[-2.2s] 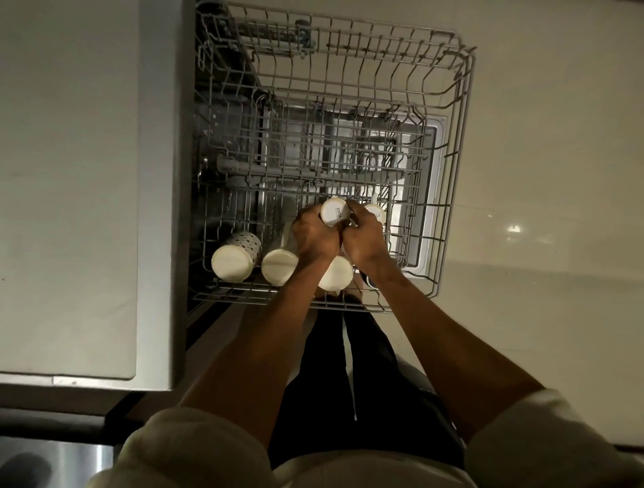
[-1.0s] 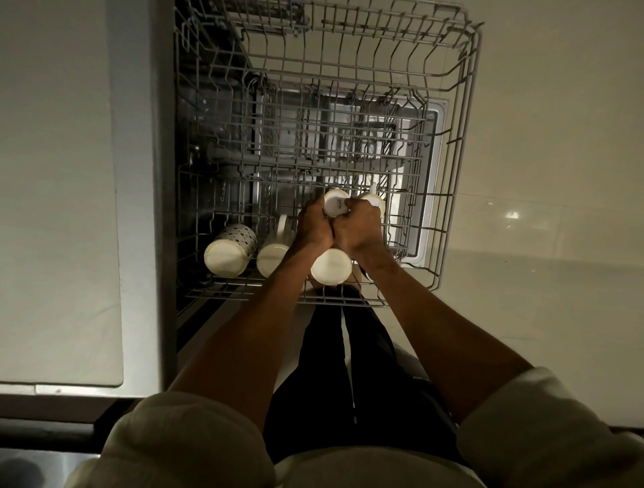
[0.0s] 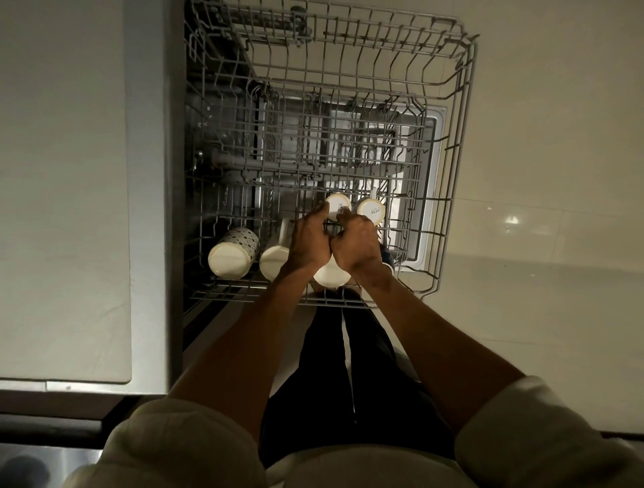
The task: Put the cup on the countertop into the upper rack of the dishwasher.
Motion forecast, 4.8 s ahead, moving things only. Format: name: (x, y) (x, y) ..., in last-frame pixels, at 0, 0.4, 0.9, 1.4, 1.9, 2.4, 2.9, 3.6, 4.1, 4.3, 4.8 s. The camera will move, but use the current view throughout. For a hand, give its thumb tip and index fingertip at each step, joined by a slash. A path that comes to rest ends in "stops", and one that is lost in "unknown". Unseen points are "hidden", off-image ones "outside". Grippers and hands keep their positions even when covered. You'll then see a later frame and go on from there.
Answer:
white teacup with blue motif: hidden hidden outside outside outside outside outside (315, 252) (310, 233) (305, 225) (305, 205)
left hand: (326, 226)/(328, 202) (324, 234)/(316, 197) (275, 258)/(265, 210) outside outside outside outside (346, 283)/(309, 268) (330, 240)/(306, 229) (314, 235)/(303, 218) (301, 219)/(298, 196)
right hand: (335, 231)/(336, 224) (330, 240)/(333, 222) (292, 267)/(278, 205) outside outside outside outside (353, 263)/(339, 252) (326, 259)/(317, 227) (317, 246)/(307, 223) (313, 222)/(315, 204)

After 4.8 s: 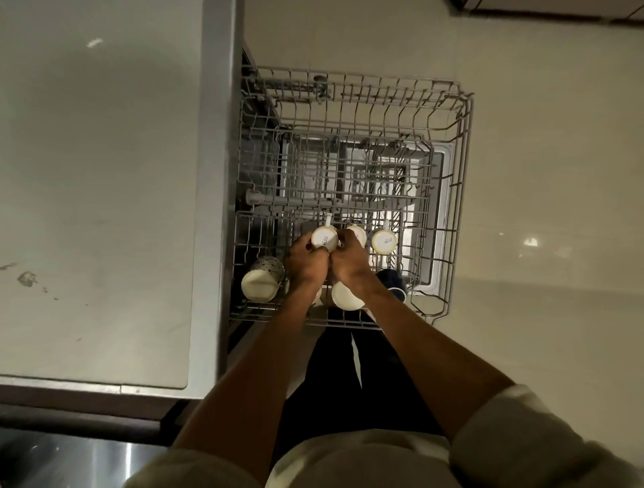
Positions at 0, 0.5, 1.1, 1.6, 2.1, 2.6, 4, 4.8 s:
left hand: (322, 251)/(319, 231) (319, 248)/(321, 232) (324, 249)/(330, 235) (321, 247)/(329, 233) (322, 245)/(327, 234) (316, 264)/(325, 247) outside outside
right hand: (332, 253)/(333, 237) (328, 247)/(326, 235) (326, 251)/(328, 243) (322, 252)/(327, 239) (316, 264)/(329, 243) (316, 274)/(324, 242) outside outside

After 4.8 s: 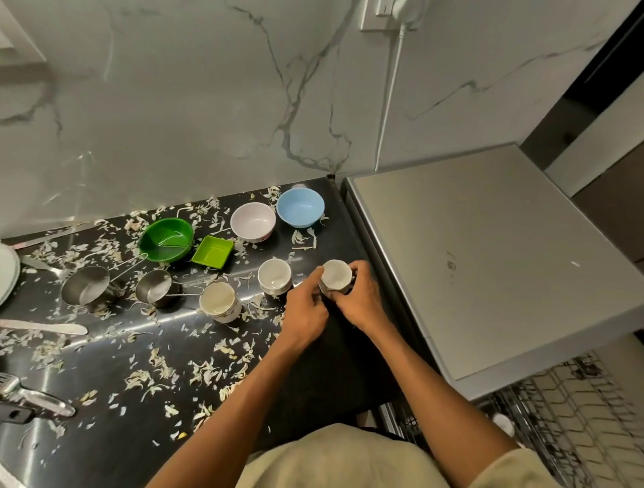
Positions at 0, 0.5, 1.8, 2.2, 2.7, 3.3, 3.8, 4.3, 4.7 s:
white teacup with orange motif: (335, 278) (395, 308) (578, 470) (548, 442) (507, 409) (492, 400) (497, 398) (488, 402) (488, 400)
left hand: (317, 307)/(332, 267) (394, 334)/(383, 290) outside/(560, 456) (532, 452)/(540, 429) (507, 410)/(497, 398) (485, 393)/(482, 396) (488, 398)/(490, 395) (484, 400)/(476, 408) (491, 399)/(477, 402)
right hand: (322, 291)/(346, 272) (386, 311)/(408, 303) (575, 463)/(570, 468) (549, 440)/(551, 450) (516, 429)/(519, 422) (501, 410)/(490, 404) (505, 406)/(495, 401) (496, 408)/(491, 406) (493, 408)/(488, 412)

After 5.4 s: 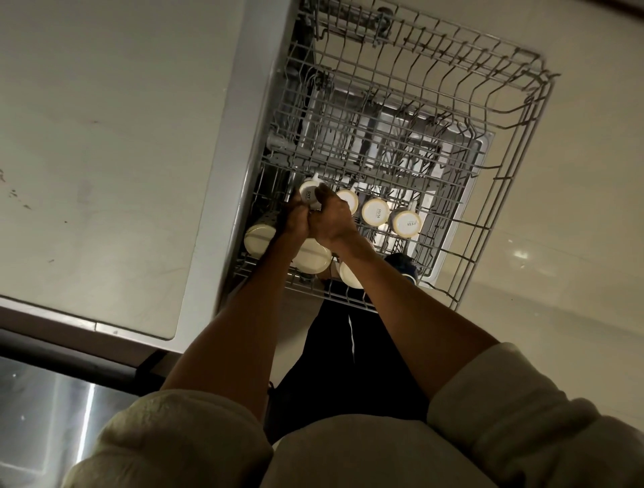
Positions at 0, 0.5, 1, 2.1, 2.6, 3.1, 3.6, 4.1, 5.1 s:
white patterned teacup: hidden hidden outside outside outside outside (15, 445) (286, 348) (315, 215)
left hand: (306, 196)/(311, 198) (307, 223)/(300, 194) (289, 265)/(281, 222) outside outside outside outside (308, 432)/(255, 376) (330, 228)/(307, 214)
right hand: (310, 208)/(316, 194) (323, 231)/(317, 200) (305, 283)/(294, 227) outside outside outside outside (295, 367)/(276, 362) (320, 244)/(320, 211)

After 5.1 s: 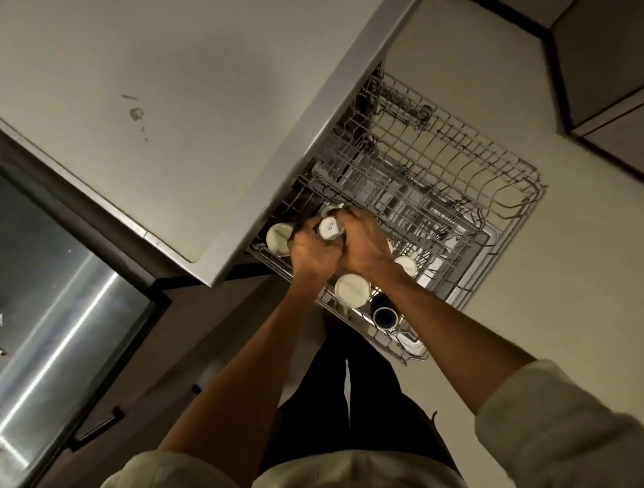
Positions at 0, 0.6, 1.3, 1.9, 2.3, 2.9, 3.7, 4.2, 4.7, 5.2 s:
white patterned teacup: (330, 227) (321, 191) (310, 206) (310, 208) (312, 206) (317, 211) stops
left hand: (338, 235)/(325, 221) (336, 244)/(326, 217) (334, 253)/(337, 228) (336, 254)/(334, 232) (321, 240)/(326, 229) (323, 232)/(314, 215) (327, 243)/(318, 214) (323, 265)/(315, 231) (250, 296)/(238, 248) outside
right hand: (327, 247)/(335, 223) (315, 202)/(315, 184) (314, 218)/(317, 199) (309, 212)/(318, 194) (305, 216)/(314, 196) (325, 226)/(331, 201) (331, 231)/(336, 208) (336, 262)/(332, 229) (260, 283)/(251, 232) outside

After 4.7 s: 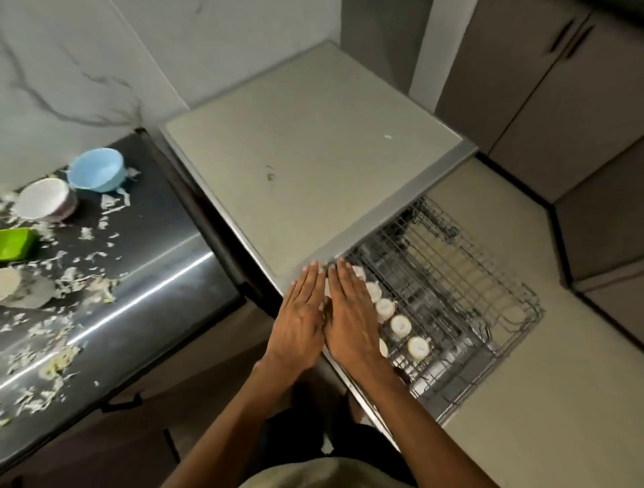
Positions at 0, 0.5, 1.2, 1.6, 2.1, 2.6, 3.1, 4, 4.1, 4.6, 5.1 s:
cream-white teacup: (22, 288) (22, 288) (22, 288) (38, 281) (108, 256) (268, 257) (368, 299) (351, 256) (347, 253) (338, 253) (338, 255)
left hand: (318, 300)/(317, 267) (101, 300)/(83, 269) outside outside (68, 285)/(38, 247) (258, 284)/(240, 244) (383, 314)/(368, 286) (352, 265)/(348, 252) (347, 265)/(343, 255) (333, 262)/(332, 260) (333, 265)/(341, 266)
right hand: (323, 297)/(329, 259) (112, 292)/(106, 255) outside outside (46, 261)/(77, 244) (264, 246)/(266, 259) (392, 298)/(387, 301) (346, 265)/(360, 249) (340, 264)/(355, 248) (335, 257)/(347, 255) (337, 264)/(348, 254)

